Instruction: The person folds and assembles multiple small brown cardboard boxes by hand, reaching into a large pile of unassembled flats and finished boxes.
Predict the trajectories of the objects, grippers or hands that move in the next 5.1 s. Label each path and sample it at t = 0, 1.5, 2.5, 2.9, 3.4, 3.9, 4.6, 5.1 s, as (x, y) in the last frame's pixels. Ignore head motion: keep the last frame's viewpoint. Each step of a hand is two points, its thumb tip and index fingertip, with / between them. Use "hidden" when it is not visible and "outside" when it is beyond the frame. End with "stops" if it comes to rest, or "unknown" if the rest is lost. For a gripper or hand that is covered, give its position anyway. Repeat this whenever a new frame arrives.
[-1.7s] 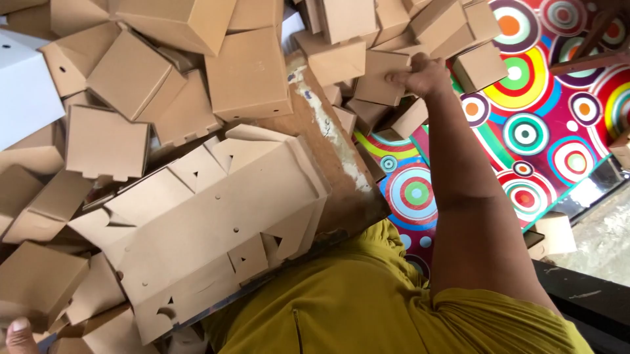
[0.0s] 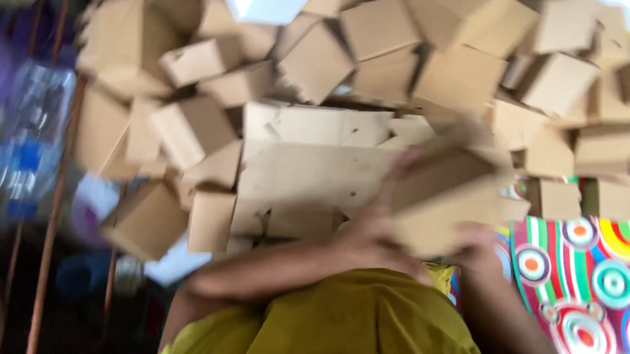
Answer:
brown cardboard box with tab closures: hidden hidden (272, 144) hidden hidden hidden (85, 115) (85, 115)
small brown cardboard box with notched edge: (554, 200) (554, 200) (554, 200) (554, 200) (564, 181) (547, 204) (348, 144) (310, 50)
left hand: (425, 277)/(428, 194) (179, 85)/(162, 94) (219, 176)/(199, 133) (110, 114)/(103, 110) unknown
right hand: (445, 240)/(441, 240) (489, 195)/(488, 200) (458, 209)/(461, 170) (585, 238)/(608, 222) (516, 190)/(553, 188) (500, 207)/(527, 211) (367, 240)/(377, 170) (557, 198)/(577, 192)

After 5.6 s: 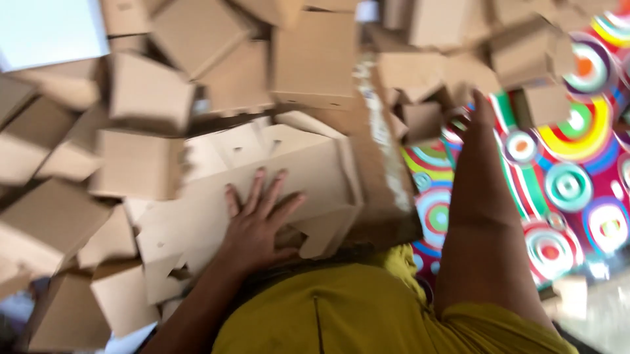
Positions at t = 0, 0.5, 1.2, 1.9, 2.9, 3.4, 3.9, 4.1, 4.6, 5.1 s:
brown cardboard box with interlocking flaps: (471, 77) (480, 106) (394, 149) (232, 227) (225, 224) (263, 249) (230, 243) (222, 217) (228, 193) (225, 253)
left hand: (296, 249)/(306, 193) (252, 230)/(226, 194) unknown
right hand: (476, 86)/(481, 94) (496, 117)/(508, 119) (451, 184)/(462, 132) (270, 243)/(273, 213) (281, 252)/(294, 199) (313, 268)/(323, 178) (259, 277)/(264, 253) (272, 296)/(270, 230) (287, 264)/(296, 171) (262, 282)/(240, 267)

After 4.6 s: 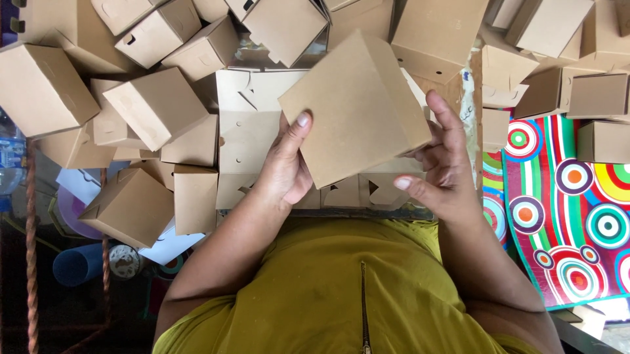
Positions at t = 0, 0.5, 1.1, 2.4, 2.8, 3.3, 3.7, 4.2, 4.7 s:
brown cardboard box with interlocking flaps: (354, 108) (347, 156) (353, 134) (379, 118) (378, 125) (377, 144) (385, 144) (379, 142) (382, 134)
left hand: (307, 115)/(308, 97) (250, 130)/(315, 98) (305, 116)/(356, 113) (362, 145)/(363, 88) (337, 131)/(349, 114) (346, 175)/(364, 143) (342, 161)/(357, 143) (340, 144)/(350, 131) (362, 135)/(356, 105)
right hand: (395, 181)/(436, 94) (384, 182)/(389, 152) (372, 200)/(383, 102) (398, 149)/(407, 86) (425, 140)/(417, 89) (404, 131)/(394, 120) (425, 128)/(412, 122) (416, 138)/(402, 131) (422, 124)/(424, 105)

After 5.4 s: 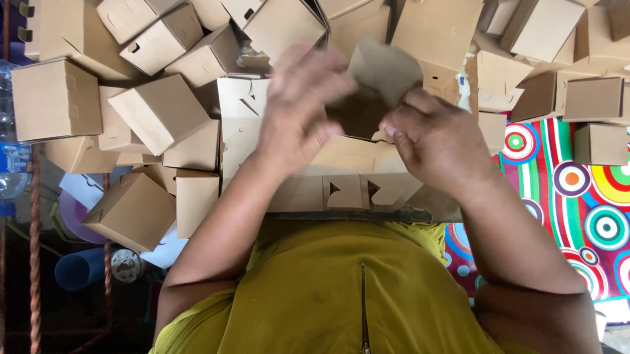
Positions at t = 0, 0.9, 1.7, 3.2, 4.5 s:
brown cardboard box with interlocking flaps: (366, 118) (377, 125) (384, 133) (425, 137) (456, 130)
left hand: (339, 132)/(344, 84) (348, 130)/(354, 129) (321, 134)/(313, 145) (387, 174)/(392, 155) (372, 134)/(381, 90)
right hand: (391, 131)/(388, 129) (393, 139)/(386, 122) (447, 159)/(441, 151) (403, 169)/(408, 156) (410, 157)/(402, 180)

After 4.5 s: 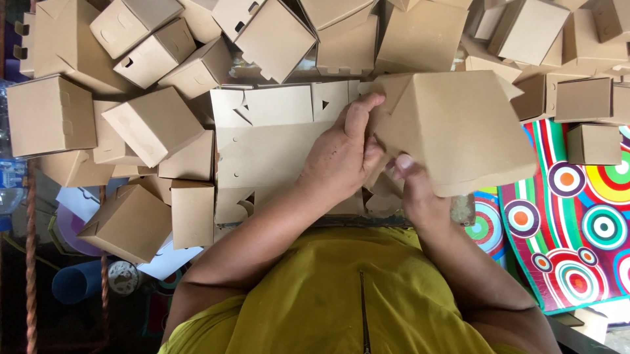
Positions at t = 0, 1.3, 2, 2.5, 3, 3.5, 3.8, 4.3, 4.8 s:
brown cardboard box with interlocking flaps: (448, 133) (419, 156) (426, 156) (402, 158) (398, 151) (405, 148) (390, 148) (392, 149) (325, 119)
left hand: (366, 138)/(372, 95) (359, 134)/(370, 124) (344, 127)/(354, 118) (329, 122)/(334, 124) (325, 116)/(329, 119) (335, 133)/(336, 135) (296, 108)/(291, 98) (301, 160)/(290, 127) (201, 133)/(187, 101)
right hand: (404, 161)/(397, 183) (409, 114)/(394, 115) (407, 101)/(398, 107) (375, 134)/(375, 135) (372, 140)/(369, 139) (372, 132)/(359, 123) (392, 126)/(390, 111) (513, 134)/(516, 154) (478, 129)/(469, 126)

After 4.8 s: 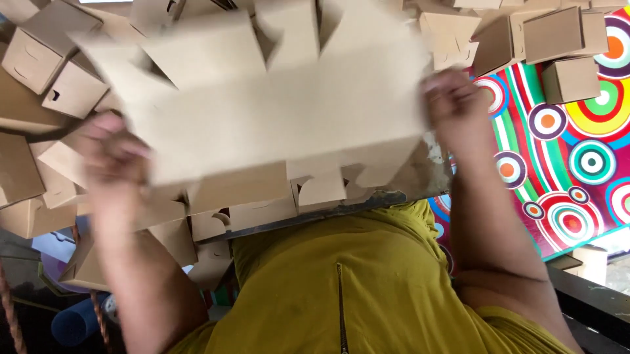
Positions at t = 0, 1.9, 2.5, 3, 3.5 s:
brown cardboard box with interlocking flaps: (276, 113) (280, 143) stops
small brown cardboard box: (499, 41) (488, 38) (531, 84) (279, 148) (301, 140)
left hand: (144, 155)/(116, 126) (245, 200)/(242, 176) (262, 182)/(250, 141) (270, 185)/(249, 144) (258, 166)/(226, 126)
right hand: (436, 92)/(426, 91) (464, 66)/(502, 32) (507, 119)/(540, 83) (291, 198)/(290, 116) (300, 186)/(303, 124)

